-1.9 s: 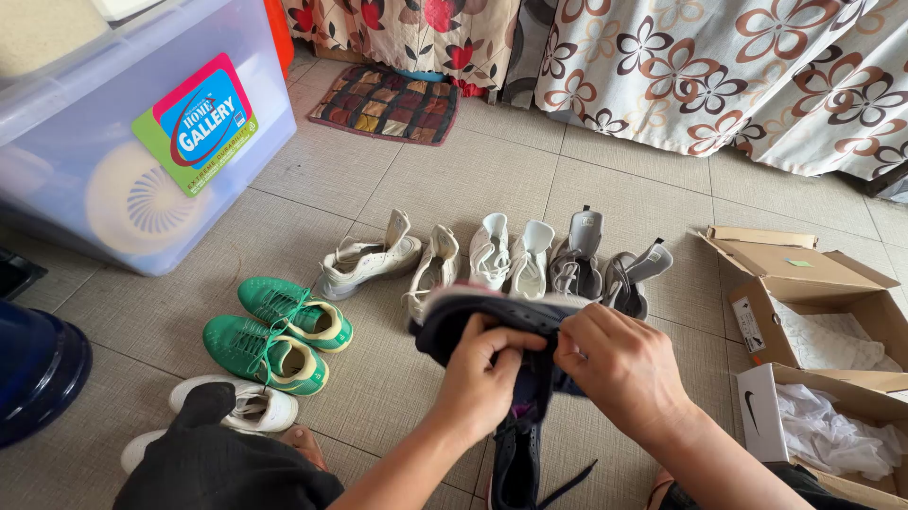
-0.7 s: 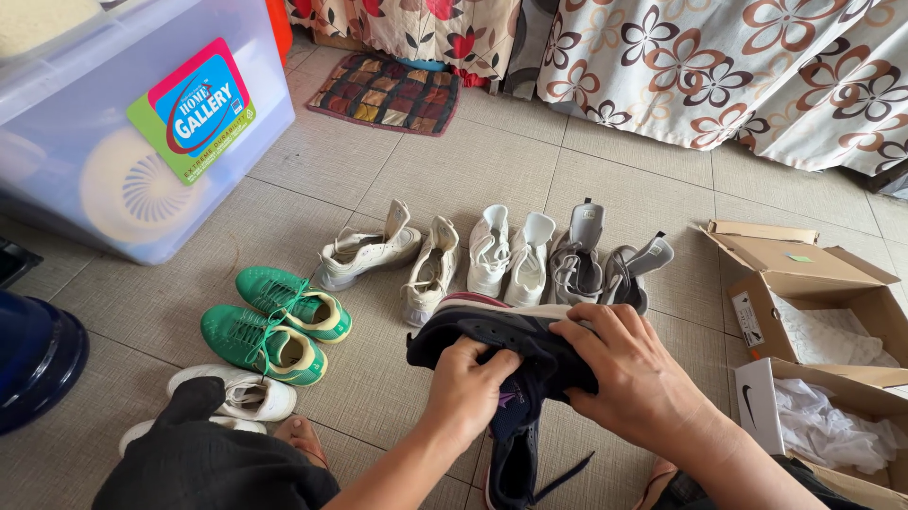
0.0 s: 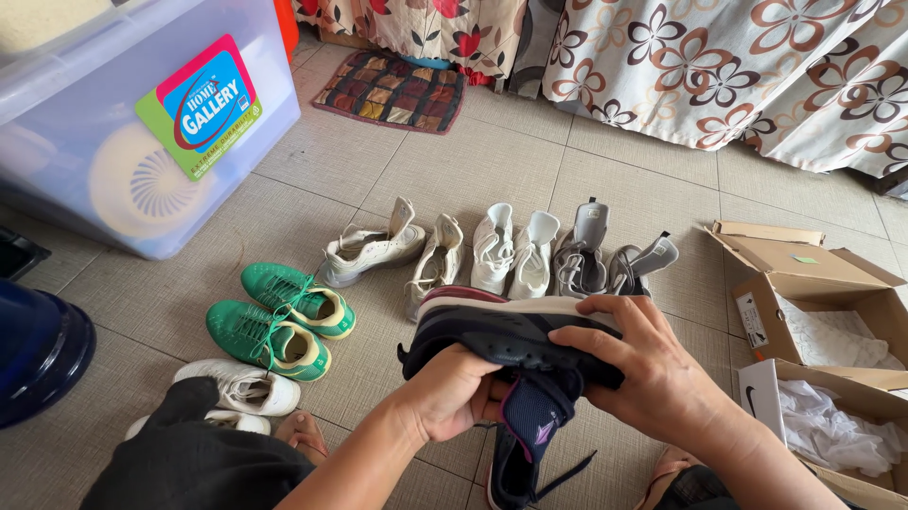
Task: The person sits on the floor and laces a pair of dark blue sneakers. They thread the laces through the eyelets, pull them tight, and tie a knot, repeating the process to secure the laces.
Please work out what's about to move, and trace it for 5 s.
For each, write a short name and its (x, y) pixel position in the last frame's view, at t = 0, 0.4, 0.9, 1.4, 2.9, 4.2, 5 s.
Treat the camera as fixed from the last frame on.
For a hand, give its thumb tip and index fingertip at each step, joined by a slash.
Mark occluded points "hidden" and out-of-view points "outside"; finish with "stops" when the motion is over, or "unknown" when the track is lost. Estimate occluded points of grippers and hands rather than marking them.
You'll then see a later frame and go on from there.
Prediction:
dark blue sneaker: (514, 344) (508, 347) (515, 344) (534, 382) (448, 391) (460, 372) (465, 349)
dark blue shoelace: hidden hidden (488, 430) hidden (423, 398) (457, 380) (503, 339)
left hand: (513, 347)/(535, 357) (525, 376)/(536, 368) (503, 354)/(484, 342) (520, 426)/(524, 376) (393, 471)/(387, 465) (441, 384)/(435, 384) (497, 360)/(491, 372)
right hand: (588, 390)/(555, 334) (577, 389)/(543, 338) (572, 387)/(541, 332) (564, 381)/(544, 335) (488, 408)/(477, 379) (491, 386)/(486, 396) (517, 316)/(526, 341)

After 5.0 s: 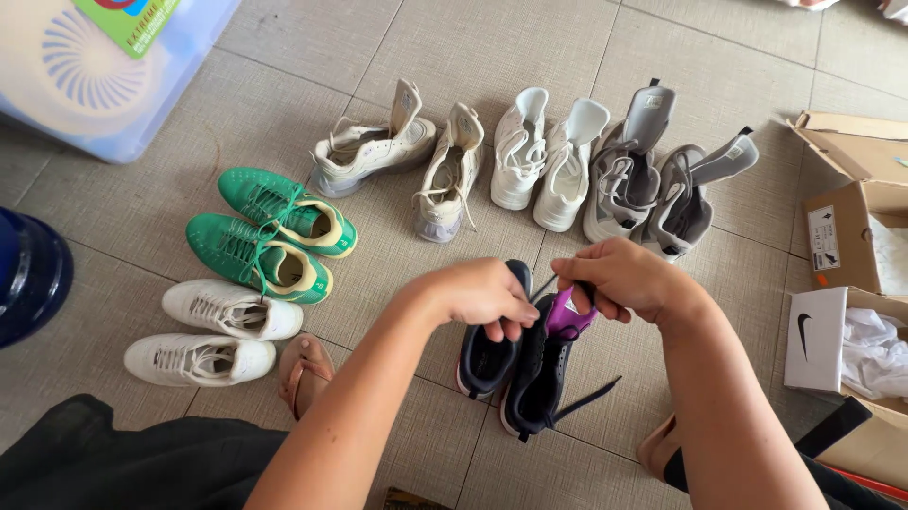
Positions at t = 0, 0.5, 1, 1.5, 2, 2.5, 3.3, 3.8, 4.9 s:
dark blue sneaker: (491, 347) (491, 347) (490, 318) (489, 323) (488, 327) (488, 327) (488, 327) (488, 311) (487, 310)
dark blue shoelace: (539, 290) (481, 304) (443, 312) (439, 314) (494, 315) stops
left hand: (531, 316)/(521, 326) (494, 317)/(472, 355) (349, 315)/(351, 314) (482, 321)/(477, 314) (427, 311)/(426, 319) (281, 257)/(277, 272) (417, 313)/(417, 304) (494, 320)/(493, 316) (497, 326)/(501, 321)
right hand: (558, 263)/(567, 293) (480, 376)/(465, 369) (499, 348)/(506, 342) (493, 341)/(499, 343) (589, 329)/(584, 336) (701, 323)/(695, 343) (532, 342)/(523, 342) (528, 333)/(527, 330) (514, 316)/(529, 319)

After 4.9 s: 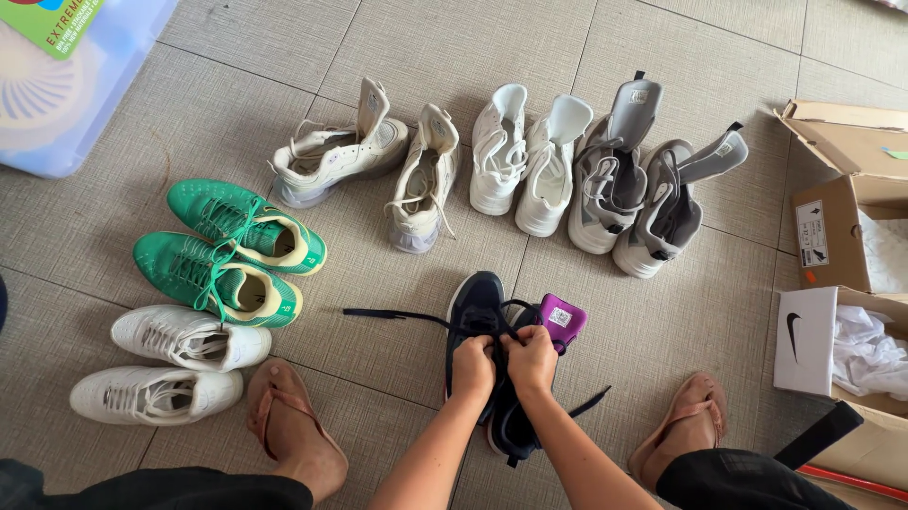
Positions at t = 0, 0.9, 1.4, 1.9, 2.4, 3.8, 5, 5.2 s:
dark blue sneaker: (475, 329) (479, 325) (480, 308) (502, 290) (542, 322) (509, 313) (484, 373) (477, 379)
dark blue shoelace: (480, 327) (470, 314) (479, 326) (493, 294) (542, 371) (510, 426) (488, 369) (483, 377)
left hand: (487, 345)/(490, 339) (478, 340)/(479, 339) (407, 459)/(409, 452) outside/(411, 508) (539, 466)/(515, 472) outside (458, 373)/(456, 361) (452, 375)/(447, 371)
right hand: (504, 335)/(520, 337) (487, 377)/(500, 376) (501, 347)/(510, 348) (529, 357)/(529, 347) (557, 400)/(567, 375) (547, 386)/(554, 357) (528, 408)/(523, 386) (522, 417)/(517, 380)

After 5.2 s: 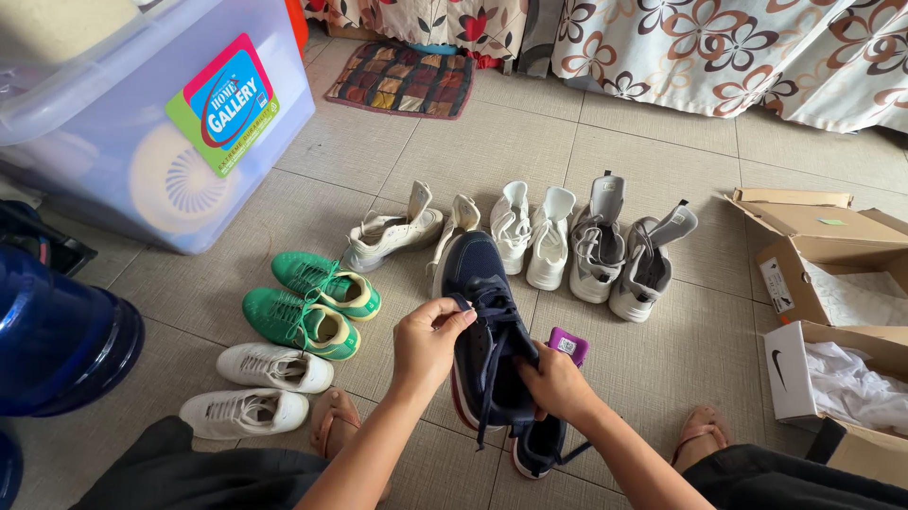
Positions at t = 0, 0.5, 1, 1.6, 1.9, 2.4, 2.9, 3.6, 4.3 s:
dark blue sneaker: (488, 329) (485, 330) (494, 320) (482, 339) (479, 340) (424, 295) (479, 306) (498, 335) (494, 351)
dark blue shoelace: (491, 315) (485, 314) (492, 298) (471, 324) (465, 321) (431, 336) (471, 291) (495, 324) (508, 356)
left hand: (471, 312)/(468, 313) (477, 321)/(467, 322) (489, 331)/(471, 319) (456, 341)/(456, 329) (460, 343)/(454, 328) (408, 308)/(392, 288) (451, 317)/(451, 296) (480, 342)/(487, 327) (493, 346)/(498, 337)
right hand: (522, 363)/(518, 346) (515, 362)/(516, 359) (524, 358)/(533, 349) (482, 334)/(478, 317) (475, 337)/(476, 333) (516, 479)/(522, 476) (483, 309)/(487, 290) (497, 321)/(498, 314) (518, 336)/(520, 332)

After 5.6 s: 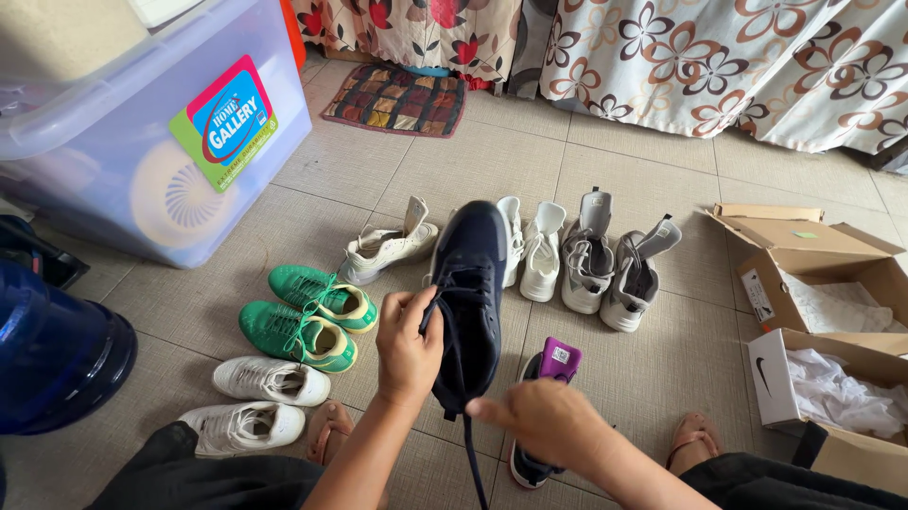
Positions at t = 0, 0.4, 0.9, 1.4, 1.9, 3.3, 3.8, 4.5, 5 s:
dark blue sneaker: (467, 305) (495, 278) (493, 301) (551, 322) (550, 335) (471, 367) (468, 373) (462, 383) (460, 386)
dark blue shoelace: (461, 290) (507, 288) (501, 310) (525, 340) (524, 341) (472, 357) (467, 366) stops
left hand: (440, 309)/(435, 286) (492, 339)/(478, 318) (479, 327)/(479, 328) (474, 332)/(494, 326) (477, 335)/(485, 336) (462, 381)/(449, 402) (424, 380)/(418, 402) (453, 364)/(455, 364) (452, 367)/(445, 373)
right hand: (477, 398)/(519, 420) (518, 344)/(517, 344) (488, 367)/(492, 364) (616, 370)/(573, 245) (609, 384)/(578, 270) (461, 433)/(463, 429) (472, 384)/(468, 394) (479, 375)/(482, 372) (474, 425)/(485, 418)

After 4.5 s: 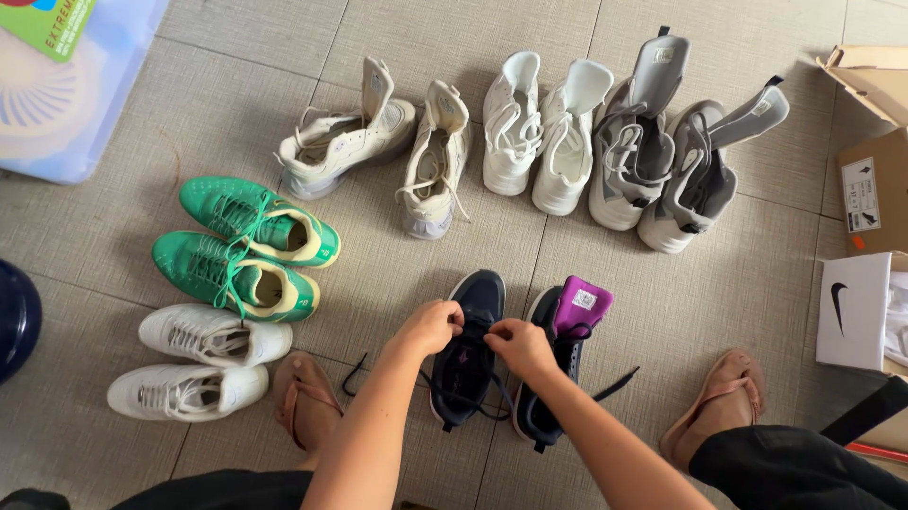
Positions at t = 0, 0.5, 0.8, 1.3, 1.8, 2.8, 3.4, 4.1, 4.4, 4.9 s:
dark blue sneaker: (467, 348) (465, 342) (487, 286) (770, 272) (743, 264) (840, 314) (731, 374) (704, 420) (705, 406) (682, 420)
dark blue shoelace: (471, 333) (468, 327) (492, 285) (810, 291) (731, 302) (866, 351) outside outside outside (771, 507)
left hand: (455, 326)/(457, 324) (454, 325)/(446, 329) (464, 306)/(463, 291) outside/(625, 492) (584, 461)/(580, 365) outside outside outside outside outside
right hand: (488, 339)/(492, 332) (482, 386)/(496, 375) (516, 332)/(522, 312) (705, 383)/(688, 340) (762, 444)/(794, 338) (787, 407)/(753, 393) (790, 454)/(767, 362) (803, 501)/(790, 389) (810, 498)/(796, 388) outside/(778, 430)

